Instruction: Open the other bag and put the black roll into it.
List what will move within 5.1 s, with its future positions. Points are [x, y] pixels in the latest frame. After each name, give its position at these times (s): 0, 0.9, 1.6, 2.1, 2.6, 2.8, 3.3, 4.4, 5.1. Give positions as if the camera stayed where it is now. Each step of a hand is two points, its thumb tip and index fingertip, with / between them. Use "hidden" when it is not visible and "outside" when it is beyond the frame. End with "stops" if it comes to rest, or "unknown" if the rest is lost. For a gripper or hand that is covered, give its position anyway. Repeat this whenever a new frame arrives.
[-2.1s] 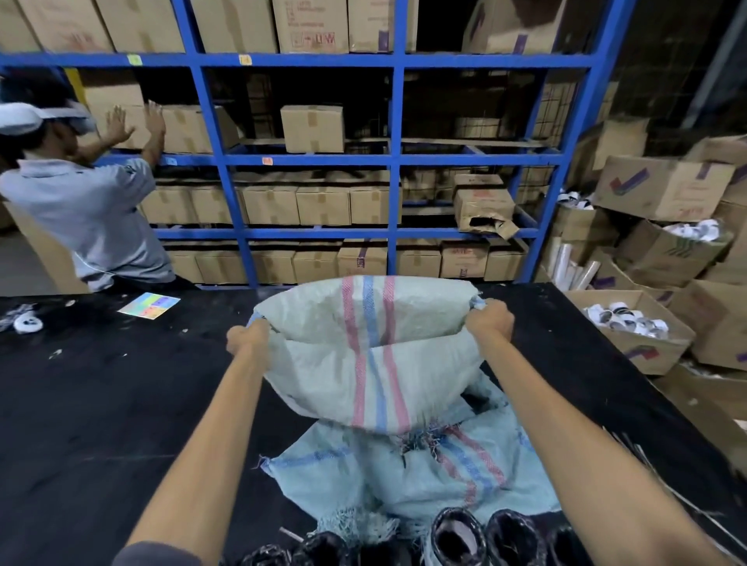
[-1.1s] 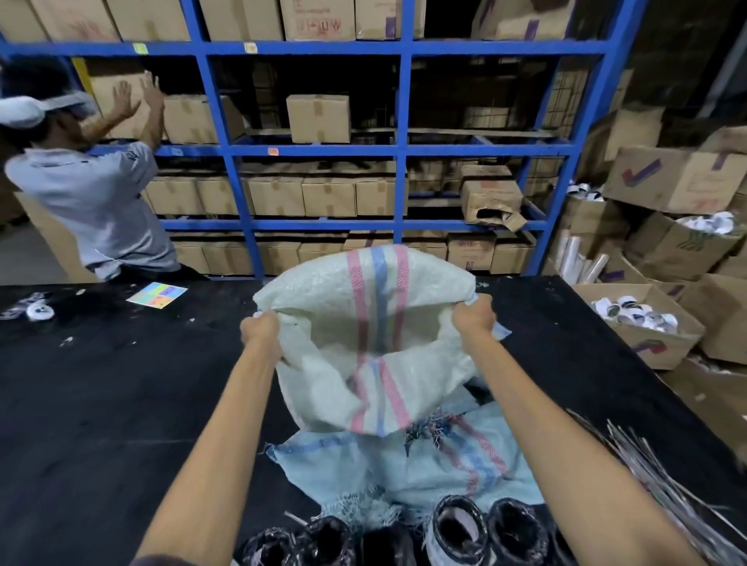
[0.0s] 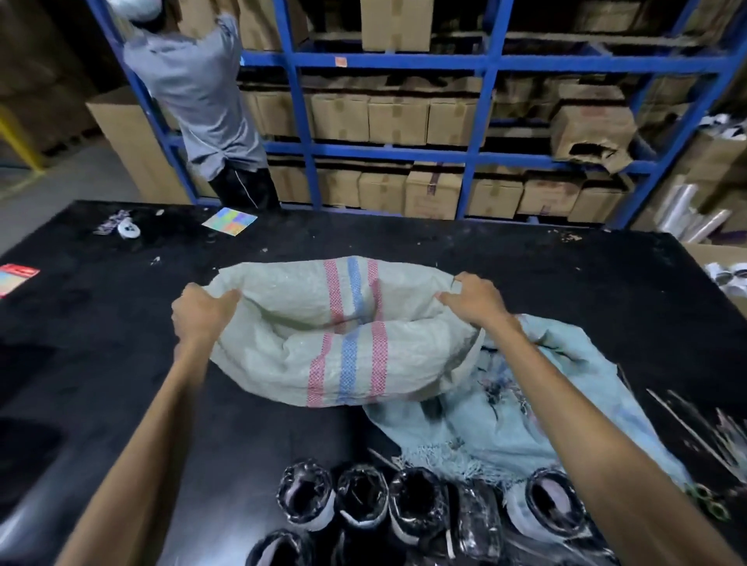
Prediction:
pale green striped woven sack: [348, 333] [348, 365] [344, 362] [346, 362] [340, 358] stops
black wrapped roll with white label: [306, 494] [306, 494] [306, 494] [306, 494] [306, 494] [306, 494] [308, 491] [288, 369] [290, 357]
black wrapped roll with white label: [417, 504] [417, 504] [417, 504] [417, 504] [417, 504] [417, 504] [409, 508] [349, 370] [391, 345]
left hand: [238, 289]/[208, 299] [294, 372]/[294, 334] [275, 371]/[281, 323] [281, 369]/[289, 319] [300, 410]/[297, 375] [285, 526]/[290, 443] [304, 510]/[306, 454] [278, 336]/[290, 345] [307, 347]/[271, 343]
right hand: [437, 290]/[457, 281] [397, 373]/[390, 334] [424, 376]/[403, 331] [421, 367]/[405, 317] [388, 407]/[385, 362] [403, 540]/[392, 431] [416, 556]/[407, 468] [347, 342]/[342, 355] [376, 344]/[405, 328]

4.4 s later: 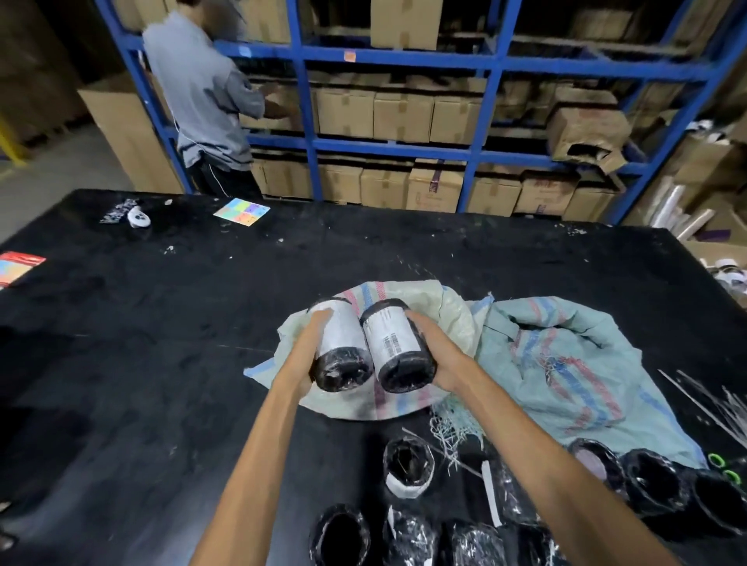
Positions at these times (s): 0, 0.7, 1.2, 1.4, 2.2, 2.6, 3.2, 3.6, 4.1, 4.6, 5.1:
black wrapped roll with white label: [340, 344] [320, 340] [331, 335] [326, 329] [326, 329] [326, 329] [326, 329] [326, 329] [326, 329] [326, 329] hidden
black wrapped roll with white label: [397, 345] [418, 329] [416, 333] [424, 328] stops
black wrapped roll with white label: [340, 538] [340, 538] [340, 538] [340, 538] [348, 400] [368, 325] [360, 320] [359, 321] [364, 337] stops
black wrapped roll with white label: [409, 467] [409, 467] [409, 467] [409, 467] [405, 369] [407, 319] [392, 329] stops
black wrapped roll: [410, 539] [410, 539] [410, 539] [410, 539] [410, 539] [410, 539] [410, 539] [410, 539] [410, 539] [402, 483] [339, 310]
black wrapped roll: [476, 546] [476, 546] [476, 546] [476, 546] [476, 546] [476, 546] [476, 546] [476, 546] [476, 546] [442, 489] [385, 310]
left hand: [336, 309]/[341, 321] [340, 330]/[302, 326] [331, 341]/[315, 316] [304, 443]/[323, 386] [349, 383]/[355, 384] [372, 303]/[375, 318] [369, 329]/[340, 317] [366, 340]/[348, 317] [389, 552]/[405, 474] [404, 525]/[396, 457] [343, 335]/[327, 296]
right hand: [401, 316]/[390, 330] [408, 326]/[433, 312] [419, 333]/[428, 310] [412, 381]/[400, 352] [408, 364]/[421, 342] [407, 296]/[403, 309] [387, 333]/[400, 308] [393, 340]/[396, 315] [459, 531]/[449, 465] [443, 531]/[442, 450] [382, 329]/[390, 284]

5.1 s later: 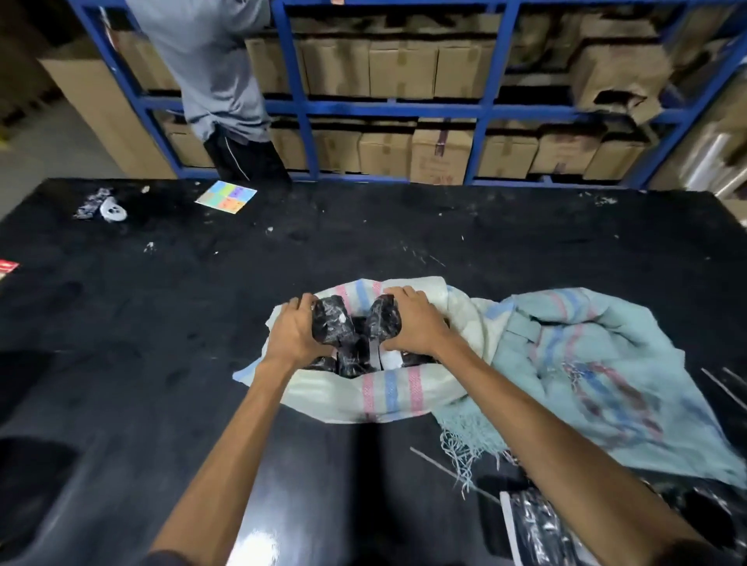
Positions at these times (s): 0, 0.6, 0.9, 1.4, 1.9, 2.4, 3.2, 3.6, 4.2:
black wrapped roll: [331, 321] [332, 338] [319, 334] [319, 334] [319, 334] [319, 334] hidden hidden hidden
black wrapped roll: [384, 317] [363, 337] [364, 329] [364, 329] [364, 329] [364, 329] [364, 329] [364, 329] hidden
black wrapped roll: [537, 528] [537, 528] [537, 528] [537, 528] [532, 509] [425, 394] [335, 304] [327, 310] hidden
black wrapped roll with white label: [619, 489] [619, 489] [619, 489] [619, 489] [619, 496] [495, 376] [408, 320] stops
left hand: [336, 354]/[316, 309] [332, 359]/[326, 314] [404, 376]/[403, 326] outside/[544, 463] [561, 517]/[516, 470] [448, 392]/[394, 377] [352, 305]/[311, 303] [385, 321]/[362, 299] [687, 565]/[644, 464]
right hand: [381, 347]/[388, 291] [367, 359]/[362, 301] [461, 353]/[462, 313] [630, 563]/[640, 467] [620, 537]/[625, 460] [506, 353]/[497, 345] [401, 300]/[430, 300] [471, 331]/[471, 308] outside

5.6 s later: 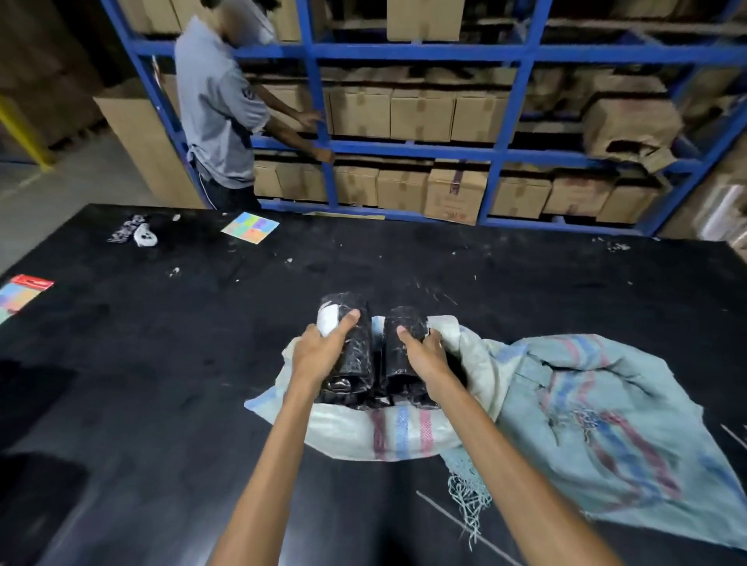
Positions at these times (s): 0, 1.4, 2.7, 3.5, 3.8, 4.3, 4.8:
black wrapped roll with white label: [345, 344] [383, 356] [396, 346] stops
black wrapped roll: [405, 348] [421, 376] hidden hidden hidden hidden hidden
black wrapped roll: outside outside [487, 405] [450, 354] [451, 353] [458, 350] [458, 350]
black wrapped roll: hidden hidden [622, 465] [489, 348] [490, 349] [501, 356] [501, 356]
left hand: [357, 308]/[336, 332] [420, 349]/[398, 329] [505, 450]/[457, 368] [451, 375]/[434, 327] [453, 373]/[435, 320] [358, 308]/[363, 297] [299, 375]/[282, 383]
right hand: [401, 326]/[430, 329] [518, 393]/[513, 373] [546, 458]/[548, 387] [468, 364]/[470, 356] [470, 366]/[476, 350] [505, 333]/[497, 326] [492, 356]/[497, 357]

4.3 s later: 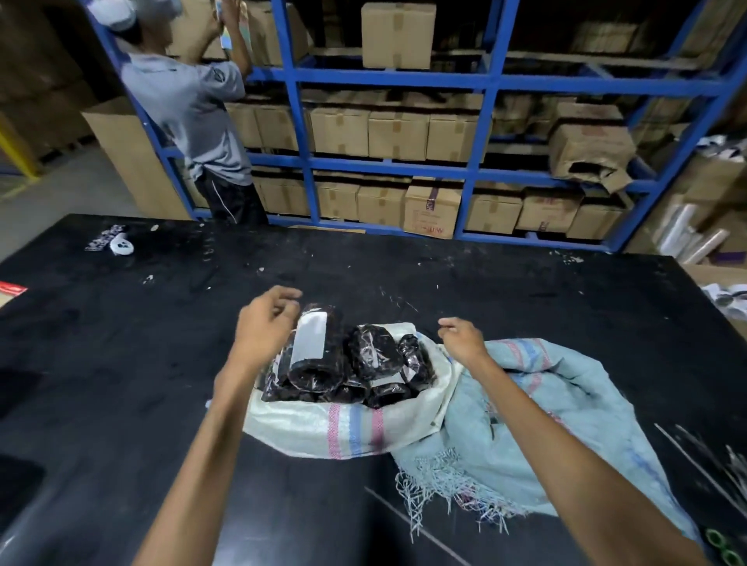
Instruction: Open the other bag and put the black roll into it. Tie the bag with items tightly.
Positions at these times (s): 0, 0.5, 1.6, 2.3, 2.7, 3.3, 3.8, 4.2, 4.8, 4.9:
pale green striped woven sack: [348, 399] [339, 394] [341, 388] [344, 353] [371, 337] [414, 343] [423, 326] [439, 316] [462, 289] [468, 272]
left hand: [293, 308]/[301, 298] [254, 377]/[238, 386] [259, 357]/[243, 357] [220, 302]/[195, 292] [248, 234]/[254, 246] [261, 250]/[249, 257] [235, 208]/[222, 196] [310, 136]/[299, 139] [314, 22]/[307, 24] [246, 2]/outside
right hand: [443, 335]/[437, 328] [434, 357]/[442, 359] [440, 355]/[440, 353] [457, 321]/[478, 298] [503, 291]/[504, 277] [592, 287]/[596, 282] [668, 224]/[690, 214] [638, 167]/[643, 168] [694, 93]/[725, 93] outside

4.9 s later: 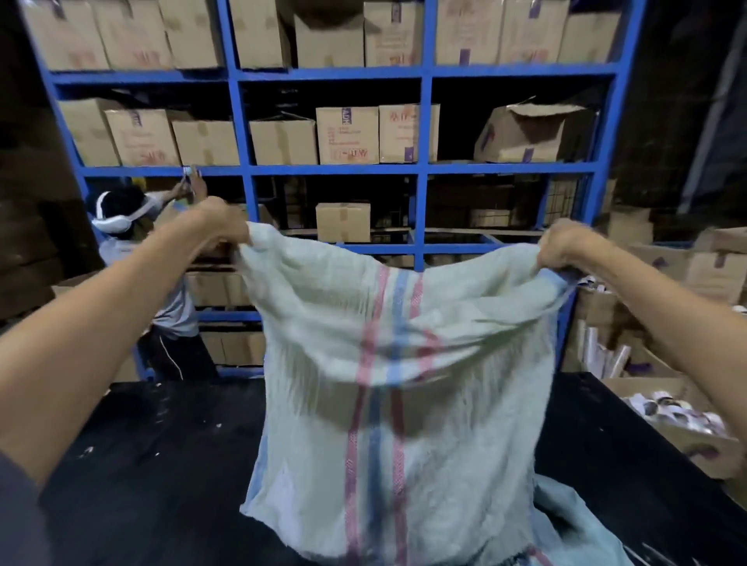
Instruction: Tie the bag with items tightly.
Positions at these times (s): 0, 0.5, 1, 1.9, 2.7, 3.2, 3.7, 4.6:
pale green striped woven sack: [394, 397] [398, 347] [424, 289] [416, 316] [395, 347] [396, 381] [392, 413] [402, 441]
left hand: [244, 241]/[241, 238] [272, 188]/[257, 183] [371, 83]/[358, 77] [425, 147]/[423, 144] [436, 133]/[436, 147] [411, 354]/[398, 334] [380, 292]/[397, 305] [422, 418]/[393, 402]
right hand: [535, 275]/[552, 268] [512, 187]/[529, 181] [523, 60]/[511, 24] [482, 126]/[490, 124] [357, 256]/[377, 235] [366, 250]/[375, 229] [375, 380]/[384, 372] [357, 329]/[369, 341]

